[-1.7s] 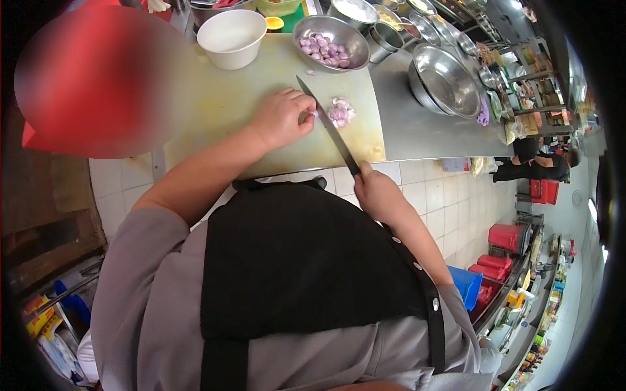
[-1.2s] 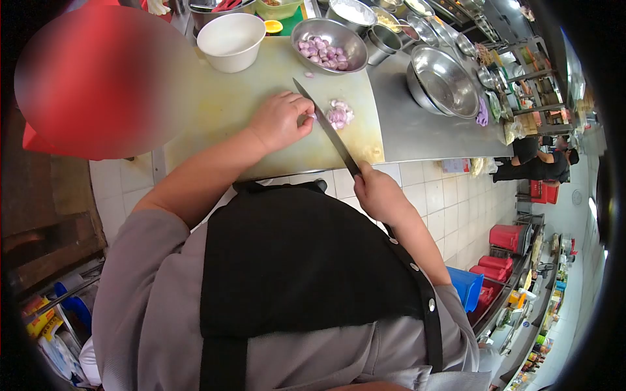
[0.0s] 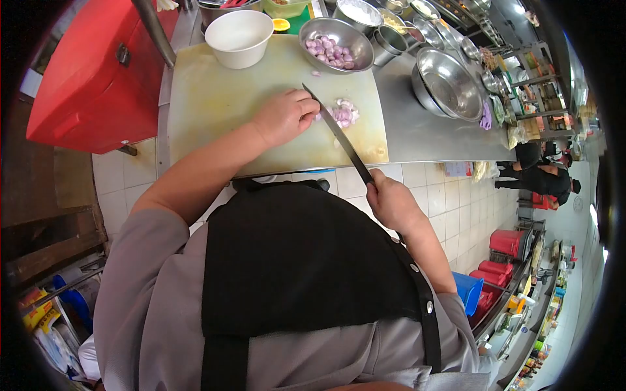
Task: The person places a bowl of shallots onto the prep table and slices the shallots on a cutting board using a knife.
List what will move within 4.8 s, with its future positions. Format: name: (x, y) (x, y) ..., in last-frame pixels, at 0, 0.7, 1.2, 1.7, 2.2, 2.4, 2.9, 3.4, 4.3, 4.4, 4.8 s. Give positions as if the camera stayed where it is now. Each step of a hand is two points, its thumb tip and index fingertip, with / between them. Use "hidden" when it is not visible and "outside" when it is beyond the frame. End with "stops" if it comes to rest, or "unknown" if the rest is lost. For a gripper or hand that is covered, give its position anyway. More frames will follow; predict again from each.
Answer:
long kitchen knife with black handle: (348, 148) (339, 142) (336, 141) (347, 149) (338, 145) (333, 143) (335, 158) (349, 144) (348, 142) (347, 142) (340, 141)
left hand: (311, 116)/(314, 113) (311, 117)/(313, 114) (311, 116)/(312, 115) (310, 117)/(312, 114) (309, 117)/(311, 113) (309, 116)/(311, 113) (303, 82)/(306, 69) (326, 44)/(326, 42) (312, 116)/(312, 110) stops
right hand: (371, 188)/(373, 180) (359, 182)/(363, 176) (356, 179)/(359, 172) (366, 190)/(371, 187) (356, 183)/(359, 181) (350, 178)/(354, 176) (357, 185)/(358, 183) (364, 178)/(367, 172) (367, 180)/(369, 175) (368, 182)/(370, 176) (361, 177)/(364, 172)

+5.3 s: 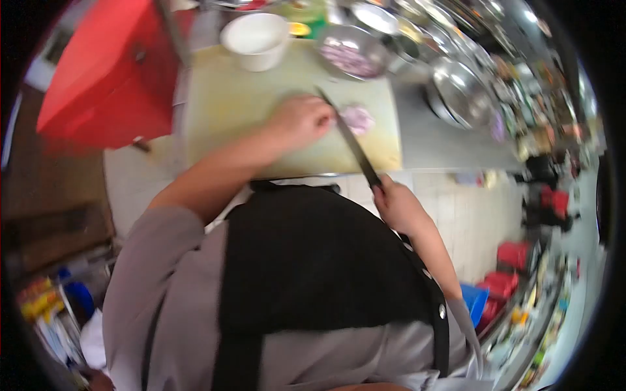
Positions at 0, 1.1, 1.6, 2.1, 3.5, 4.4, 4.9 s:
left hand: (330, 123)/(329, 119) (319, 120)/(323, 116) (317, 121)/(322, 117) (318, 120)/(321, 117) (318, 118)/(320, 116) (332, 48)/(326, 44) (346, 77)/(346, 73)

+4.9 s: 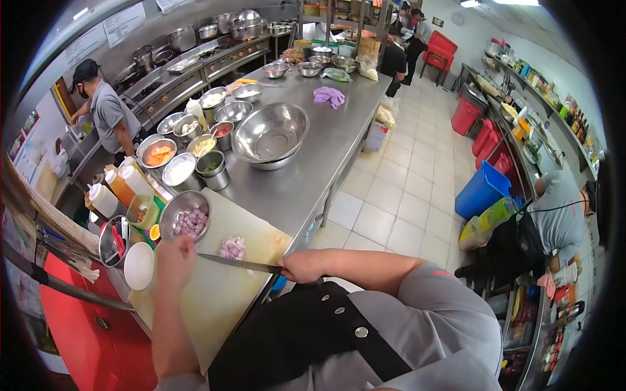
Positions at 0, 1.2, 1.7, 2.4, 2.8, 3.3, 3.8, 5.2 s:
long kitchen knife with black handle: (251, 266) (246, 272) (246, 274) (246, 274) (245, 273) (240, 273) (240, 270) (240, 262)
left hand: (192, 246)/(191, 242) (214, 279)/(212, 278) (215, 280)/(213, 279) (216, 280)/(214, 278) (218, 281)/(215, 278) (216, 281)/(214, 279) (217, 279)/(216, 277) (209, 279)/(207, 277)

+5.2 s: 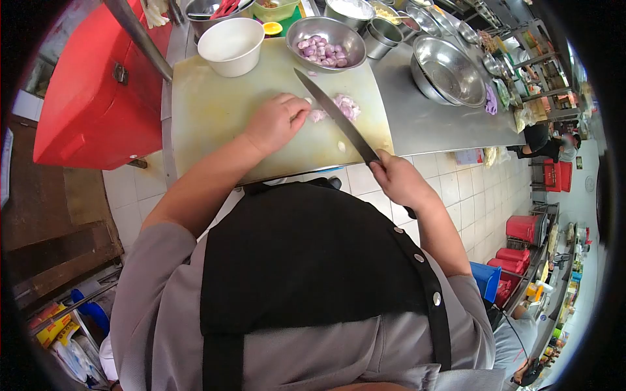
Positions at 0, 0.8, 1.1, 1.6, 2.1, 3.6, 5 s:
long kitchen knife with black handle: (347, 127) (349, 129) (355, 151) (359, 133) (352, 136) (344, 138) (344, 145)
peeled purple shallot: hidden hidden hidden (303, 90) (305, 118) (299, 120) (309, 123)
left hand: (303, 112)/(305, 108) (303, 39)/(301, 37) (304, 42)/(302, 40) (299, 90)/(296, 83) (302, 125)/(301, 117) (299, 122)/(301, 111) (302, 127)/(304, 124)
right hand: (372, 166)/(377, 166) (380, 158)/(382, 158) (390, 174)/(391, 171) (392, 164)/(397, 166) (380, 177)/(387, 179) (370, 175)/(373, 174) (378, 182)/(381, 180)

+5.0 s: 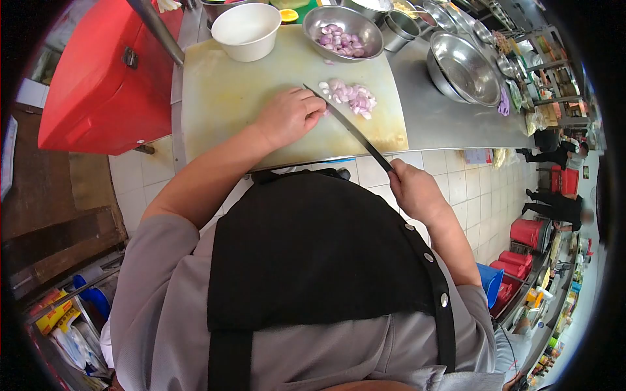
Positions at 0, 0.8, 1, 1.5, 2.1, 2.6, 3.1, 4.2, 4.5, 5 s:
long kitchen knife with black handle: (359, 136) (353, 133) (350, 130) (347, 130) (352, 133) (343, 133) (344, 136) (358, 131) stops
peeled purple shallot: hidden hidden hidden hidden hidden hidden hidden (329, 68) (314, 98) (310, 97)
left hand: (318, 115)/(319, 112) (317, 113)/(319, 110) (317, 113)/(319, 110) (318, 114)/(319, 112) (317, 114)/(318, 112) (317, 114)/(317, 112) (309, 41)/(310, 33) (325, 76)/(333, 67) (309, 105)/(319, 94) (301, 102)/(309, 95)
right hand: (392, 175)/(395, 173) (383, 169)/(385, 167) (380, 167)/(384, 165) (377, 167)/(381, 167) (380, 168)/(383, 168) (368, 164)/(373, 164) (374, 166)/(379, 168) stops

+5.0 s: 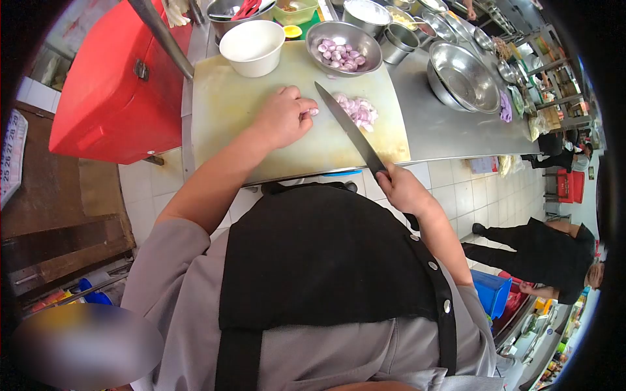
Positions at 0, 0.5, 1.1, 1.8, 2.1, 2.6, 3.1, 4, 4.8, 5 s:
peeled purple shallot: (313, 111) (306, 103) (325, 115) (319, 117) (318, 118) (323, 116) stops
left hand: (305, 116)/(313, 109) (309, 108)/(313, 96) (322, 119)/(325, 114) (323, 117)/(325, 114) (323, 119)/(324, 114) (326, 119)/(320, 114) (325, 118)/(322, 112) (319, 116)/(321, 113) stops
right hand: (378, 174)/(384, 175) (378, 174)/(383, 175) (381, 174)/(386, 175) (390, 180)/(391, 178) (386, 179)/(389, 179) (377, 177)/(379, 177) (382, 174)/(387, 174) (381, 171)/(385, 168) (378, 166)/(383, 165) (376, 169)/(382, 168)

